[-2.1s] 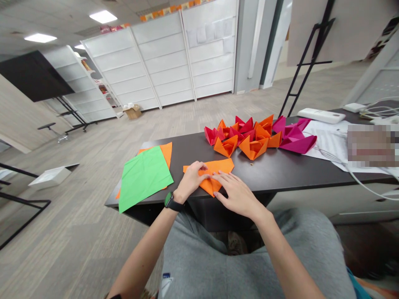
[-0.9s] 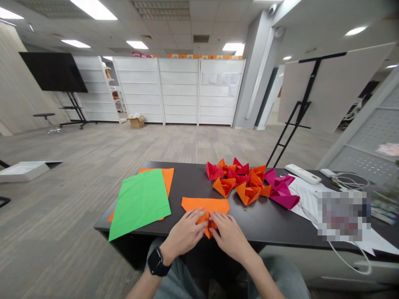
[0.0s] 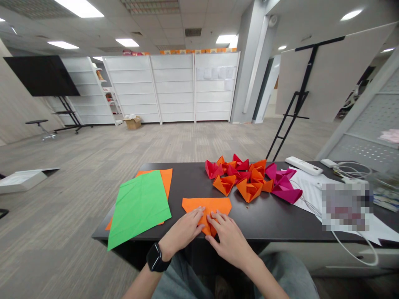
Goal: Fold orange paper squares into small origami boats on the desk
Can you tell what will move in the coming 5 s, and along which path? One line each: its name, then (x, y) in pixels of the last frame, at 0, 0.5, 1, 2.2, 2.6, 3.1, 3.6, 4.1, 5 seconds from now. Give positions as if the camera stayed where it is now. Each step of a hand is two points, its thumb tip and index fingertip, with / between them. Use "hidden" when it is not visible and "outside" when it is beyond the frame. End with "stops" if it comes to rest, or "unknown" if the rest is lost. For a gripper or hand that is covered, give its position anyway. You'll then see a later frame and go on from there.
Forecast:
folded orange paper sheet: (207, 211) (206, 211) (206, 212) (207, 213) (209, 217) (215, 234) (207, 219) stops
left hand: (201, 224)/(207, 211) (195, 217)/(200, 215) (202, 241)/(212, 228) (196, 229)/(204, 220) (196, 234)/(204, 219) (187, 223)/(188, 212) (191, 226)/(197, 221) (186, 217)/(188, 217) (188, 221)/(190, 214)
right hand: (208, 236)/(207, 218) (207, 237)/(206, 217) (209, 238)/(207, 221) (217, 221)/(213, 219) (221, 234)/(212, 216) (237, 228)/(233, 230) (228, 238)/(220, 224) (231, 221)/(227, 223) (229, 227)/(227, 223)

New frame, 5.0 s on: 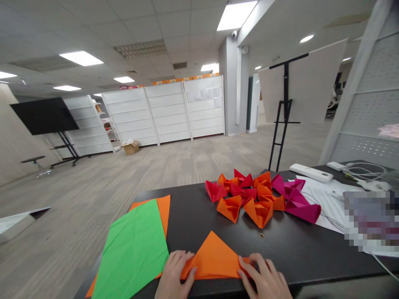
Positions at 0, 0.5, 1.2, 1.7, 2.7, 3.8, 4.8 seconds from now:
folded orange paper sheet: (213, 258) (215, 256) (215, 254) (214, 257) (213, 261) (218, 252) (218, 252)
left hand: (191, 265)/(193, 254) (198, 259)/(202, 249) (197, 258)/(200, 247) (199, 264)/(202, 253) (199, 266)/(202, 255) (195, 259)/(195, 263) (192, 258)/(194, 261)
right hand: (242, 268)/(239, 261) (245, 263)/(242, 265) (251, 294)/(241, 261) (244, 270)/(241, 251) (242, 262)/(239, 265) (249, 256)/(246, 259) (247, 253)/(242, 254)

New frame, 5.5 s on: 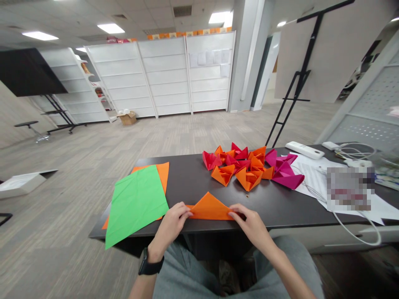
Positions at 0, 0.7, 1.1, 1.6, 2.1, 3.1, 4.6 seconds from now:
folded orange paper sheet: (209, 208) (209, 206) (208, 204) (209, 206) (210, 209) (211, 195) (207, 197)
left hand: (190, 211)/(192, 216) (190, 207)/(191, 210) (191, 204)/(193, 204) (192, 213)/(201, 210) (188, 232)/(196, 214) (190, 208)/(195, 204) (188, 213)/(194, 205)
right hand: (231, 212)/(227, 214) (231, 209)/(230, 201) (233, 206)/(231, 202) (233, 212)/(222, 207) (238, 232)/(228, 215) (231, 195)/(232, 190) (231, 205)/(226, 204)

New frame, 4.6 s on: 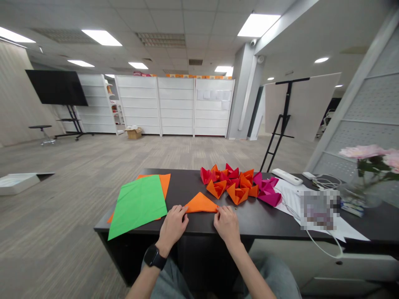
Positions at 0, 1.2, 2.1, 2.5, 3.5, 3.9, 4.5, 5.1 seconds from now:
folded orange paper sheet: (201, 203) (201, 204) (198, 207) (199, 198) (204, 209) (204, 215) (207, 215) (205, 218)
left hand: (184, 215)/(189, 209) (185, 215)/(188, 211) (183, 216)/(182, 203) (196, 207)/(189, 206) (189, 208)/(192, 208) (188, 214)/(200, 208) (194, 227)/(203, 215) (192, 219)/(200, 220)
right hand: (220, 212)/(216, 212) (218, 215)/(216, 210) (215, 214)/(215, 216) (214, 213)/(210, 217) (215, 206)/(208, 197) (217, 214)/(204, 206) (219, 219)/(208, 210) (216, 223)/(202, 210)

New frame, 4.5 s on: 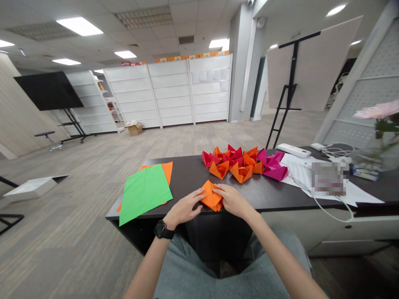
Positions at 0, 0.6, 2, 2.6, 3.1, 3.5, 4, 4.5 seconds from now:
folded orange paper sheet: (211, 195) (210, 198) (205, 200) (204, 201) (201, 199) (203, 200) (205, 201) (206, 201)
left hand: (199, 207)/(207, 195) (197, 200)/(204, 200) (189, 195)/(199, 195) (198, 219)/(208, 208) (198, 229)/(210, 214) (201, 213)/(206, 201) (205, 208)/(207, 196) (207, 210)/(207, 191)
right hand: (224, 197)/(212, 190) (221, 202)/(206, 191) (223, 196)/(211, 187) (215, 205)/(207, 199) (206, 203)/(201, 193) (208, 201)/(204, 189) stops

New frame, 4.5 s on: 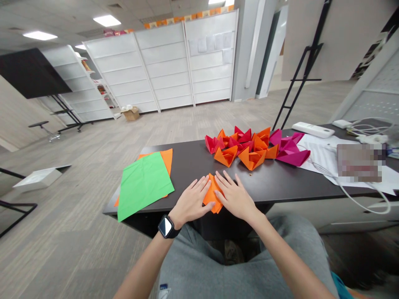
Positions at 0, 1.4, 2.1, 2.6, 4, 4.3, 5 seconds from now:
folded orange paper sheet: (213, 194) (217, 191) (219, 195) (218, 192) (206, 184) (211, 186) (214, 195)
left hand: (214, 204)/(213, 182) (205, 186)/(201, 174) (207, 191)/(209, 191) (207, 198)/(213, 198) (200, 195)/(202, 191) unknown
right hand: (217, 191)/(212, 178) (227, 192)/(227, 176) (228, 195)/(223, 191) (230, 198)/(220, 196) (241, 192)/(231, 182) (216, 203)/(211, 195) (222, 209)/(213, 198)

